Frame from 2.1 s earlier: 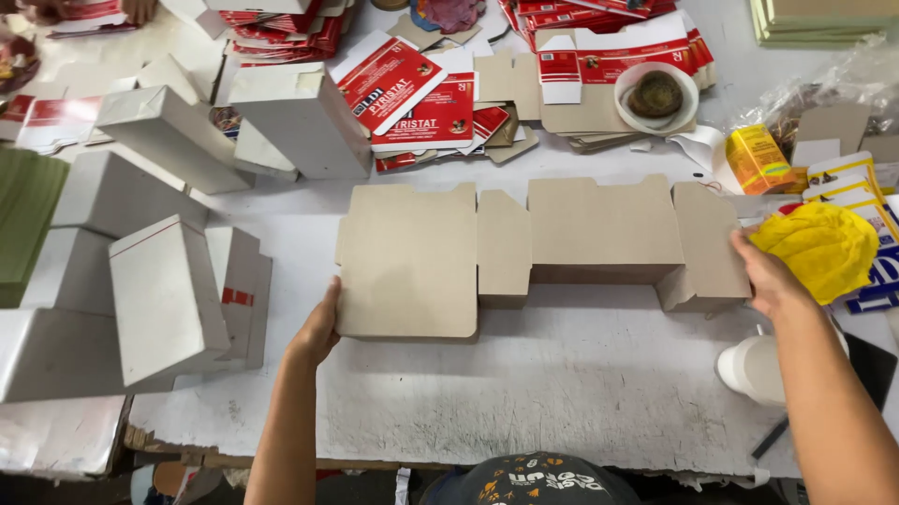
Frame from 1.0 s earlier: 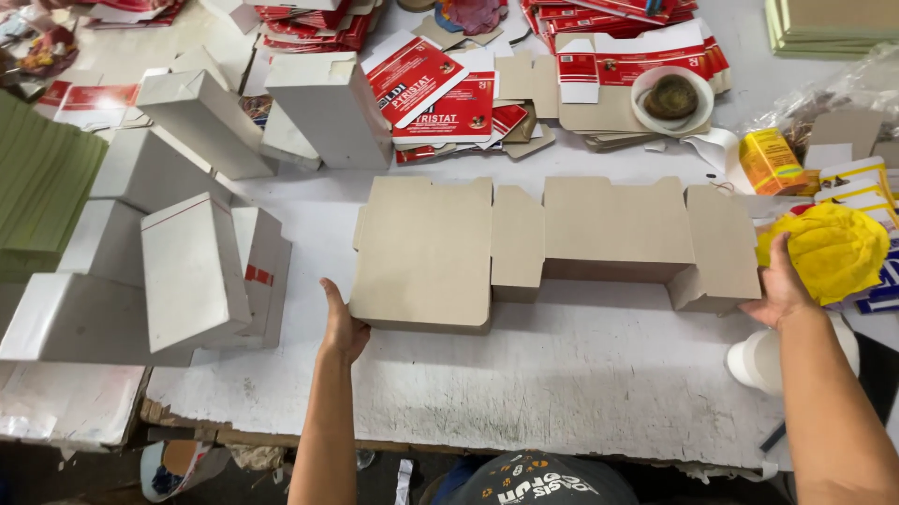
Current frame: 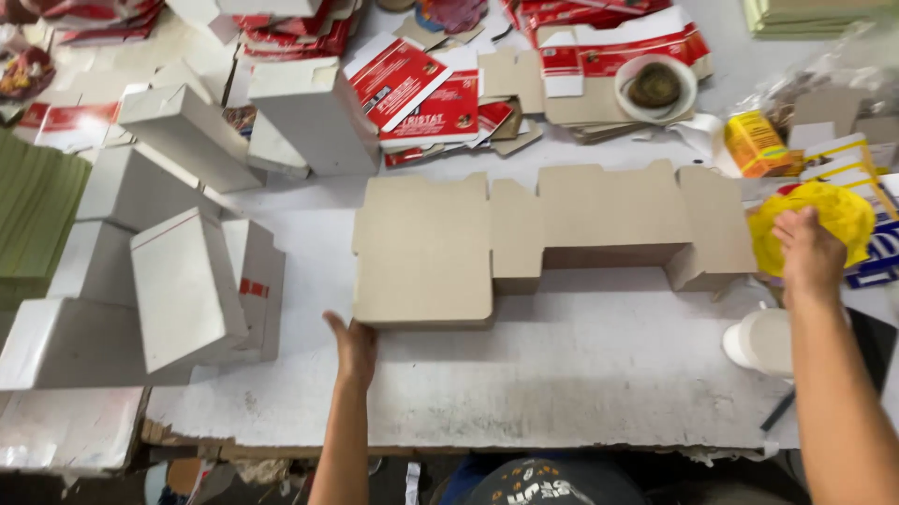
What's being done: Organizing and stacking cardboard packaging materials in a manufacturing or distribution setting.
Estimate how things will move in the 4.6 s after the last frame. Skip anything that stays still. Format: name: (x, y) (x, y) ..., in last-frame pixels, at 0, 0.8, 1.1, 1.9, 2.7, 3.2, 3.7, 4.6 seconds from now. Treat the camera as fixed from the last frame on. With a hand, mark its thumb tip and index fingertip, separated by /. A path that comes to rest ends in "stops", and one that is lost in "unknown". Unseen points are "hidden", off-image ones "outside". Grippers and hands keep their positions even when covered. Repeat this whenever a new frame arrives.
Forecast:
stack of plain beige carton blanks: (541, 229) (489, 211) stops
left hand: (327, 314)/(370, 304) outside outside outside outside outside outside outside
right hand: (806, 207)/(772, 222) outside outside outside outside outside outside outside

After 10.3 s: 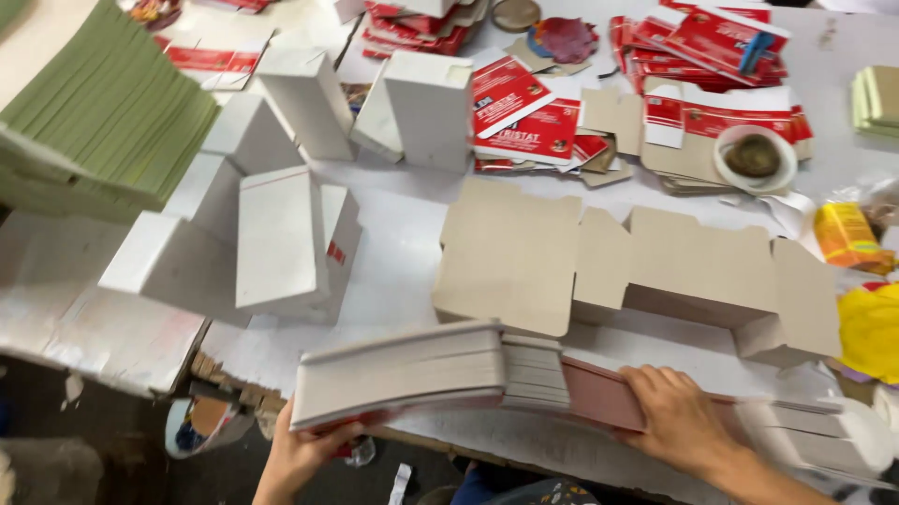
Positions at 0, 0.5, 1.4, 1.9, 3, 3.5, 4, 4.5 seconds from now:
stack of red-printed carton blanks with beige backs: (562, 386) (549, 369) (539, 372) (539, 419) (514, 457) (512, 425) (514, 424) (513, 412)
left hand: (356, 427)/(341, 389) (348, 389)/(337, 350) (413, 388)/(402, 305) (387, 448)/(391, 375) outside/(366, 502) outside/(369, 471) (350, 393)/(308, 384) (351, 364)/(331, 372)
right hand: (616, 442)/(617, 371) (523, 396)/(542, 318) (592, 419)/(606, 335) (624, 451)/(625, 392) outside (705, 487)/(695, 489) (710, 490)/(715, 491) (696, 431)/(683, 436)

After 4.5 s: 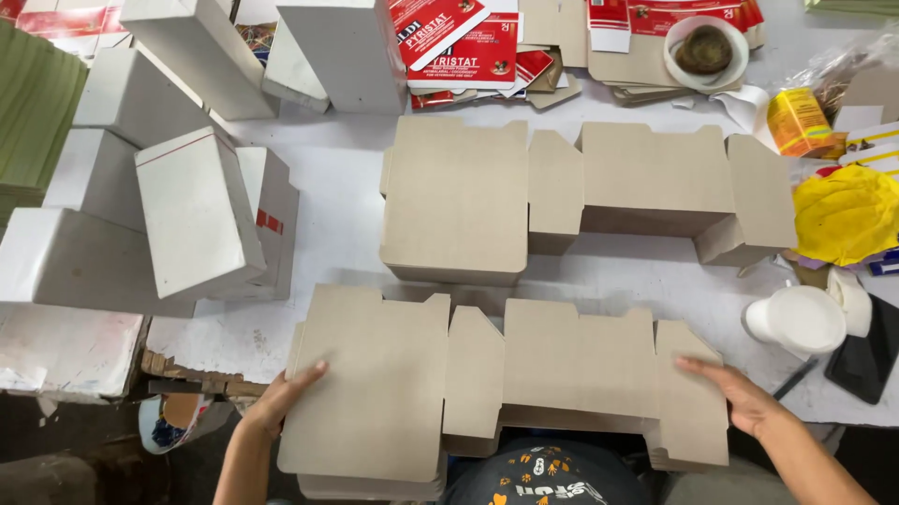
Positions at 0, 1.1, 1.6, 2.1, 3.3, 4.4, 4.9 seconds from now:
stack of red-printed carton blanks with beige backs: (503, 376) (519, 302) (503, 314) (493, 327) (520, 341) stops
left hand: (322, 364)/(305, 372) (308, 371)/(304, 335) (295, 379)/(273, 314) (266, 386)/(260, 351) (329, 382)/(268, 309) (336, 378)/(280, 301) (327, 385)/(286, 327)
right hand: (687, 359)/(674, 362) (725, 344)/(750, 278) (709, 362)/(717, 276) (671, 353)/(673, 272) (605, 374)/(651, 276) (615, 360)/(654, 288) (651, 383)/(596, 329)

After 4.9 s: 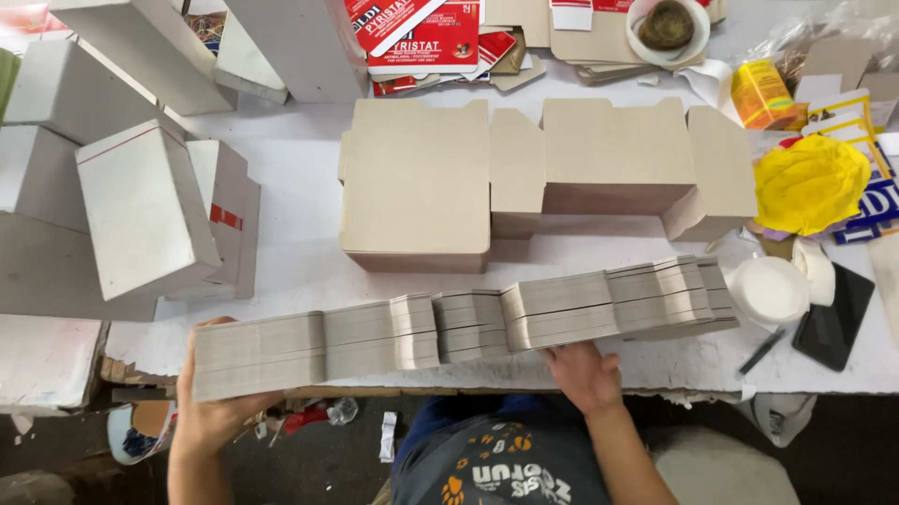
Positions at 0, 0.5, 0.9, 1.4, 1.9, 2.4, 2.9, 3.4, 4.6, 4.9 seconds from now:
stack of red-printed carton blanks with beige backs: (485, 325) (494, 322) (507, 303) (578, 97) (551, 123) (549, 118) (554, 132) (549, 134) (554, 135) (547, 138)
left hand: (287, 384)/(240, 328) (272, 398)/(212, 318) (289, 379)/(259, 334) (320, 84)/(327, 100) (353, 79)/(369, 129) (341, 86)/(355, 103) (305, 88)/(307, 115) (373, 238)/(352, 220) (385, 244)/(364, 238) (354, 251)/(337, 234)
right hand: (617, 361)/(565, 311) (617, 315)/(595, 283) (654, 311)/(627, 279) (729, 105)/(704, 89) (661, 106)/(642, 120) (654, 101)/(635, 120) (656, 121)/(642, 135) (831, 146)/(827, 143) (736, 206)/(758, 186) (754, 210)/(758, 194)

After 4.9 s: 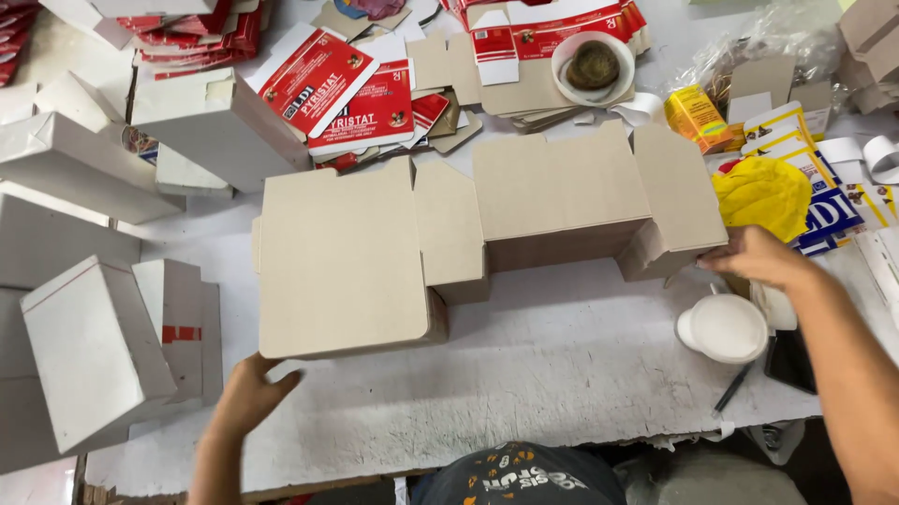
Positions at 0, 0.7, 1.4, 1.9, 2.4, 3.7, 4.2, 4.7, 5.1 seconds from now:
stack of red-printed carton blanks with beige backs: (478, 224) (475, 219) (480, 221) (489, 208) (501, 209) (462, 212) (452, 216) (465, 201) (460, 200)
left hand: (296, 370)/(280, 352) (282, 269)/(282, 284) (392, 238)/(353, 202) (397, 230)/(357, 196) (472, 236)/(432, 176) (239, 350)/(277, 308) unknown
right hand: (702, 261)/(704, 243) (693, 170)/(676, 182) (629, 192)/(659, 147) (661, 167)/(683, 140) (720, 231)/(764, 190) (712, 220)/(695, 201) (711, 219)/(679, 205) (759, 136)/(737, 142) (655, 144)/(664, 179)

